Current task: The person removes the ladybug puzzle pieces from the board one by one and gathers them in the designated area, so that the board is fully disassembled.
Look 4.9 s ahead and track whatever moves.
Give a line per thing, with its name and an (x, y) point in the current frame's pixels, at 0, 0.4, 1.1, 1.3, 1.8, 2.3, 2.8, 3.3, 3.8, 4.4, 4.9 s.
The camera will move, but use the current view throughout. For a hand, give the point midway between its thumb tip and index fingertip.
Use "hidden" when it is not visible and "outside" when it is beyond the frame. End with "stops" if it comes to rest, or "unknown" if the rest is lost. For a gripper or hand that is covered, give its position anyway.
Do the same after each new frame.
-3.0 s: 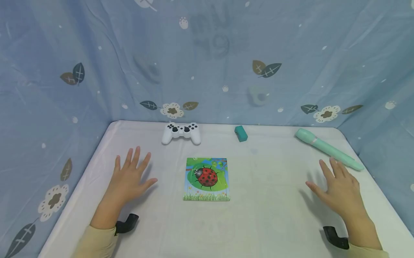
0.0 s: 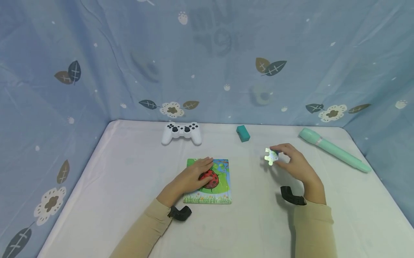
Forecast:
blue and green corner puzzle piece: (271, 156) (296, 162) (295, 167) stops
blue, green and red edge puzzle piece: (208, 167) (208, 167) (208, 167) (208, 167) (208, 167) (208, 167) (208, 167) (208, 167) (209, 165) (211, 164) (233, 157)
right hand: (274, 156) (300, 161) (299, 167) (298, 166) (290, 159) (245, 159) (214, 167) (211, 168) (210, 168) (214, 165) (238, 159)

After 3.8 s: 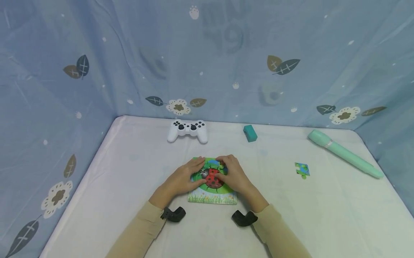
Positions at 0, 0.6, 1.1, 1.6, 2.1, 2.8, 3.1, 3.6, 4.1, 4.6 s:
blue, green and red edge puzzle piece: (215, 165) (217, 164) (240, 158) (274, 164) (282, 164) stops
right hand: (216, 168) (220, 165) (245, 160) (278, 164) (287, 165) (288, 165) (288, 163) (272, 162) (240, 167) (207, 168)

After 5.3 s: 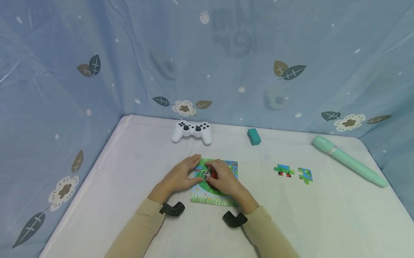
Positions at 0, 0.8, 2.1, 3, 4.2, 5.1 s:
green corner puzzle piece with ladybug eye: (203, 168) (204, 166) (206, 165) (261, 162) stops
right hand: (206, 173) (207, 167) (210, 165) (266, 161) (264, 163) (231, 180)

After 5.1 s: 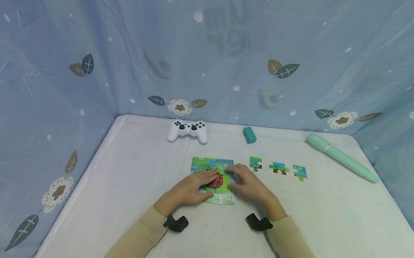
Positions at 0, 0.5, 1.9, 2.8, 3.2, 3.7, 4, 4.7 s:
red and light green edge puzzle piece: (224, 180) (224, 180) (224, 178) (248, 175) (281, 182) (300, 188) (303, 189) (302, 191)
right hand: (227, 179) (223, 181) (226, 181) (250, 176) (284, 183) (303, 191) (306, 191) (308, 189)

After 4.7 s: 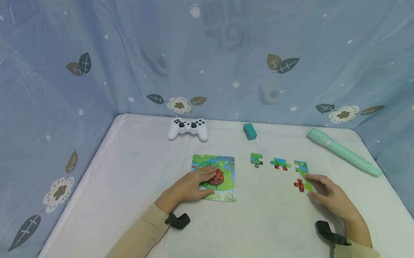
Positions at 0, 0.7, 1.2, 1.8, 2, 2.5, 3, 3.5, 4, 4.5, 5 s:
red black-spotted puzzle piece: (214, 178) (214, 178) (214, 178) (213, 177) (212, 177) (213, 176) (213, 176) (218, 171) (245, 171) (279, 182) (283, 182)
right hand: (310, 185) (280, 178) (228, 177) (212, 175) (212, 177) (213, 175) (213, 175) (220, 169) (248, 170) (282, 179) (286, 181)

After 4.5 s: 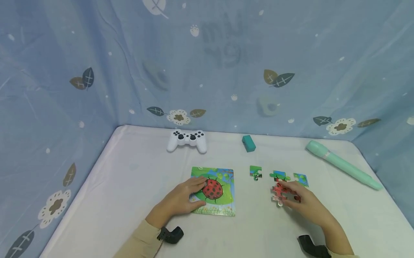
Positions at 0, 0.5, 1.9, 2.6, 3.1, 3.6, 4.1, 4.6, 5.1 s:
left hand: (206, 194) (206, 194) (196, 190) stops
right hand: (281, 191) (286, 193) (240, 191) (203, 190) (201, 191) (201, 191) stops

